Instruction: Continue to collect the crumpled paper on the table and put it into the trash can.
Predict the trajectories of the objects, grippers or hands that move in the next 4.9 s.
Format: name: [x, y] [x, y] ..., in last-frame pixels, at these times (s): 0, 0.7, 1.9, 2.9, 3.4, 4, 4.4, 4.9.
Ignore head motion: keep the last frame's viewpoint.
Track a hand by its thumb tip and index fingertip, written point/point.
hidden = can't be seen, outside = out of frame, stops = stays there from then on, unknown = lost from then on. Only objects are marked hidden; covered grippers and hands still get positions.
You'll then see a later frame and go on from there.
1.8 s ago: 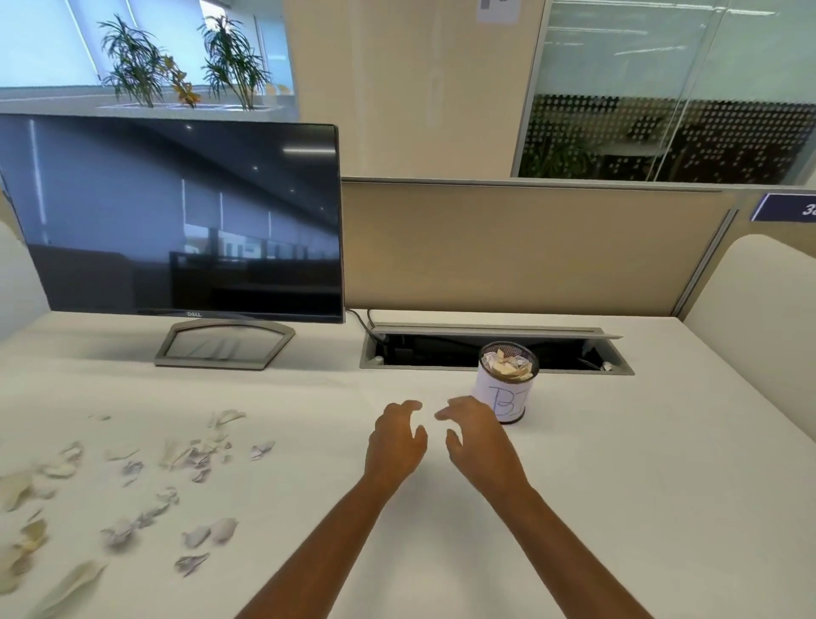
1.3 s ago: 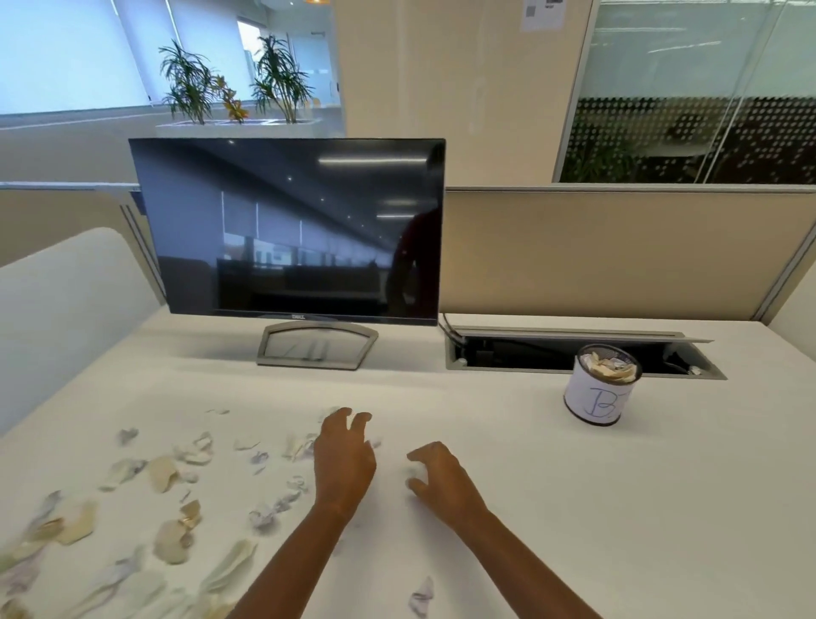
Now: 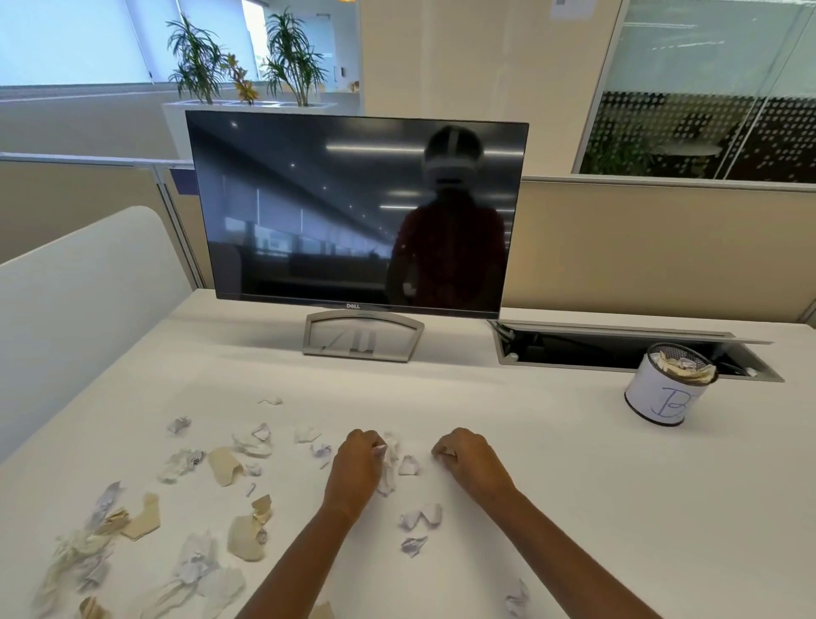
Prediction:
bunch of off-white paper scraps: [386, 462] [422, 466] [664, 364] [668, 360] [674, 363] [682, 367] stops
small crumpled white paper scraps: [445, 453] [426, 530] [713, 369] [703, 350] [694, 357] [683, 366] [696, 368] [696, 368]
left hand: [370, 444]/[377, 448] [419, 473]/[433, 440] [649, 371]/[659, 370] [656, 368]/[652, 341] [655, 385]/[651, 343] [655, 394]/[647, 342] [600, 451]/[592, 405] [499, 513]/[511, 475]
right hand: [445, 447]/[431, 445] [433, 518]/[423, 503] [723, 372]/[703, 364] [674, 364]/[669, 344] [649, 397]/[647, 388] [684, 378]/[667, 366] [652, 432]/[624, 421] [511, 525]/[505, 476]

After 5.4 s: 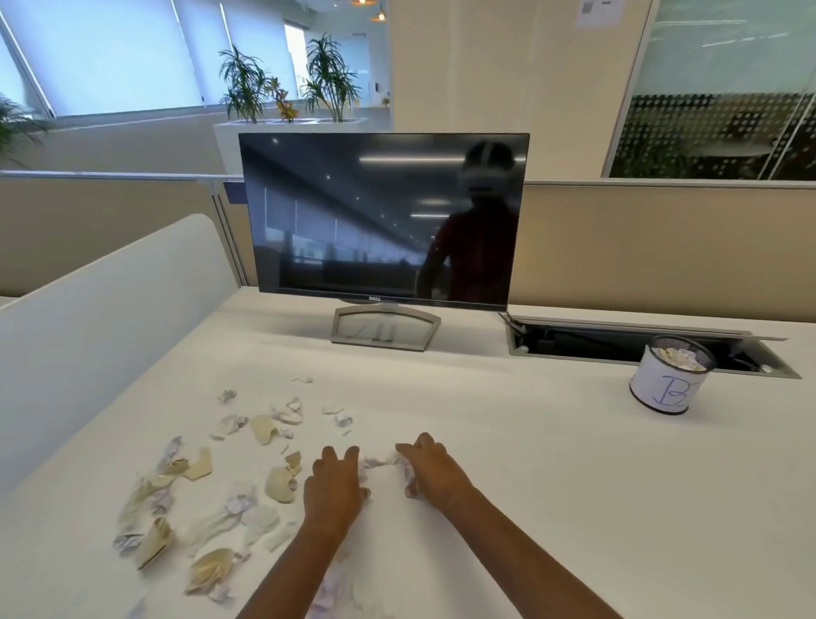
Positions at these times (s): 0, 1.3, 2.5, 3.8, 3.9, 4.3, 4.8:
crumpled grey-white paper scraps: [366, 467] hidden hidden [702, 341] [703, 340] [689, 350] [689, 350]
bunch of small lilac-white paper scraps: [405, 470] [493, 471] [593, 506] [752, 349] [743, 343] [700, 340] [703, 351]
left hand: [369, 476]/[357, 437] [383, 438]/[378, 439] [484, 489]/[494, 492] [679, 342]/[691, 337] [679, 346]/[693, 329] [627, 351]/[637, 325] [582, 403]/[588, 383]
right hand: [410, 478]/[397, 442] [481, 483]/[477, 477] [581, 510]/[570, 502] [729, 352]/[716, 349] [727, 342]/[716, 339] [689, 338]/[670, 326] [638, 361]/[656, 364]

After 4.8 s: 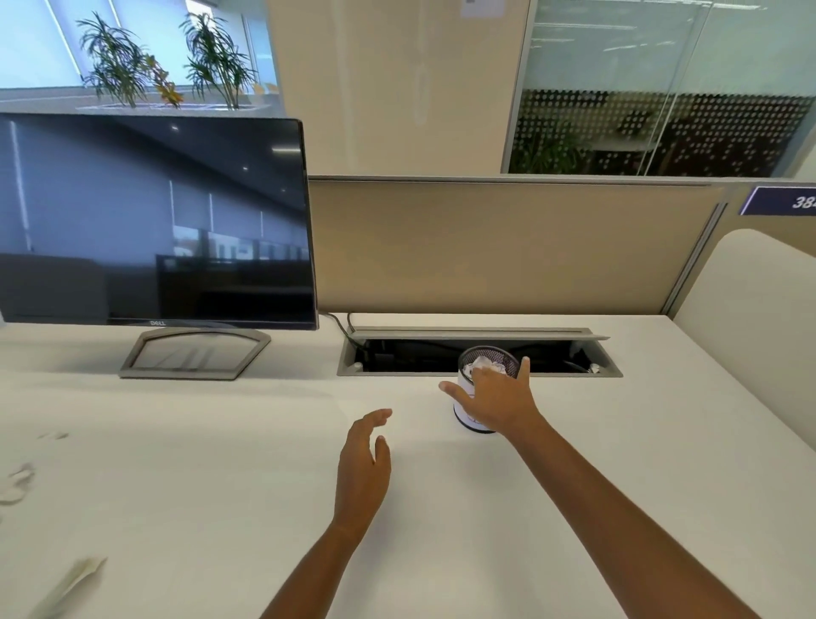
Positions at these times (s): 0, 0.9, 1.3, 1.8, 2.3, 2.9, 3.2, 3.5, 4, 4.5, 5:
crumpled white paper wad: outside outside outside outside outside outside outside outside [249, 588] [452, 459] [487, 348]
bunch of cream and tan crumpled paper: [70, 585] [70, 585] [70, 585] [70, 585] [70, 585] [49, 552] [5, 614] outside [138, 527] [325, 465] [395, 424]
left hand: [375, 437]/[386, 412] [214, 561]/[250, 522] outside/[73, 584] outside [58, 613]/[62, 547] [26, 551]/[46, 548] outside/[19, 582] outside [132, 508]/[142, 513] [324, 427]/[330, 434] [391, 394]/[404, 399]
right hand: [443, 381]/[474, 378] [275, 609]/[277, 556] outside outside outside outside outside outside [233, 589]/[230, 589] [438, 458]/[424, 458] [491, 346]/[484, 339]

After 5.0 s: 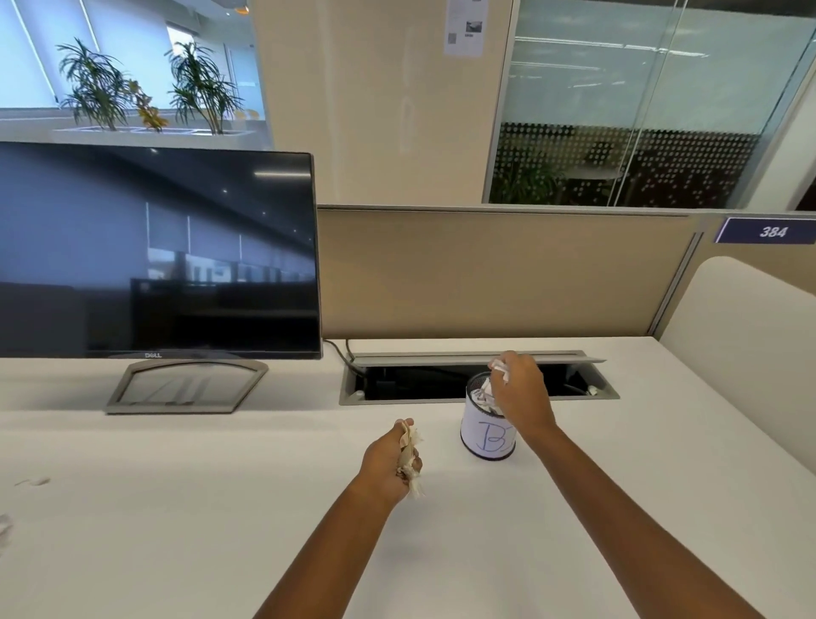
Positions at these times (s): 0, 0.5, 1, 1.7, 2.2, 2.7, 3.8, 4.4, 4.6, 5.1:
crumpled white paper wad: [496, 374] [492, 387] [490, 398] [511, 397] hidden hidden hidden hidden hidden hidden
bunch of cream and tan crumpled paper: [408, 454] [434, 437] [451, 401] [489, 359] [499, 388] [493, 390] [487, 400] [496, 397] stops
left hand: [404, 424]/[418, 428] [430, 404]/[443, 414] [445, 375]/[457, 374] [476, 342]/[485, 343] [482, 361]/[503, 366] [484, 383]/[483, 370] [479, 389]/[483, 391] [475, 399]/[469, 394] [477, 398]/[469, 394] [466, 402]/[455, 380]
right hand: [501, 372]/[493, 365] [466, 414]/[482, 391] [461, 419]/[475, 403] [509, 401]/[518, 361] [514, 394]/[496, 385] [517, 397]/[502, 369] [499, 393]/[493, 396] [458, 416]/[477, 408] [455, 420]/[479, 416] [478, 415]/[492, 390]

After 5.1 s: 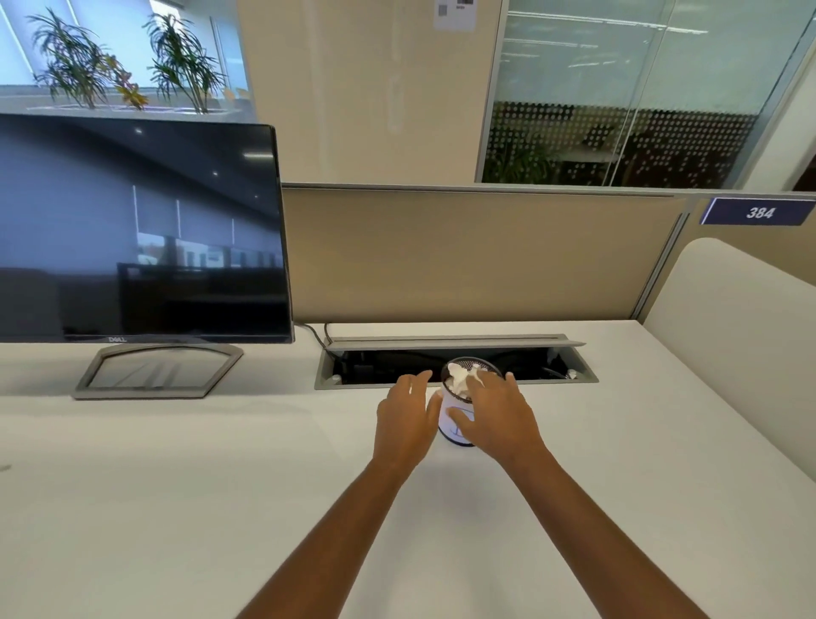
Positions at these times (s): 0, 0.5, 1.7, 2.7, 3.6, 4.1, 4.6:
left hand: [436, 386]/[427, 364] [347, 550]/[348, 507] outside outside outside outside outside
right hand: [448, 400]/[464, 373] [354, 556]/[358, 512] outside outside outside outside outside

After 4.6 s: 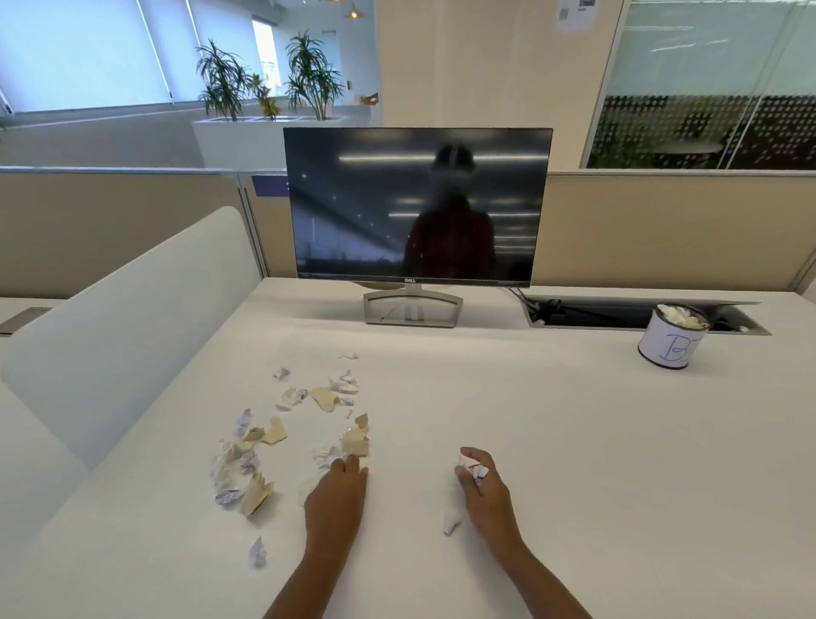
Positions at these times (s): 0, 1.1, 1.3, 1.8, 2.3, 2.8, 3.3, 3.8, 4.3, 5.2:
bunch of crumpled lavender paper: [473, 468] [607, 440] [611, 432] [640, 393] [699, 330] [696, 298] [694, 297] [686, 306] [682, 312] [678, 313]
bunch of white tissue and tan paper: [326, 462] [524, 415] [573, 389] [634, 371] [657, 338] [676, 307] [674, 309] [673, 311] [672, 313] [666, 312]
left hand: [364, 510]/[351, 497] [500, 382]/[505, 403] [543, 363]/[570, 376] [617, 353]/[618, 355] [633, 329]/[649, 332] [666, 299]/[668, 303] [674, 289]/[683, 293] [679, 307]/[668, 283] [662, 316]/[661, 293] [662, 316]/[647, 310]
right hand: [463, 468]/[455, 458] [585, 433]/[577, 416] [591, 422]/[576, 409] [634, 367]/[615, 365] [688, 318]/[685, 315] [696, 292]/[687, 292] [685, 308]/[688, 297] [682, 318]/[666, 311] [671, 348]/[658, 326] [675, 344]/[666, 324]

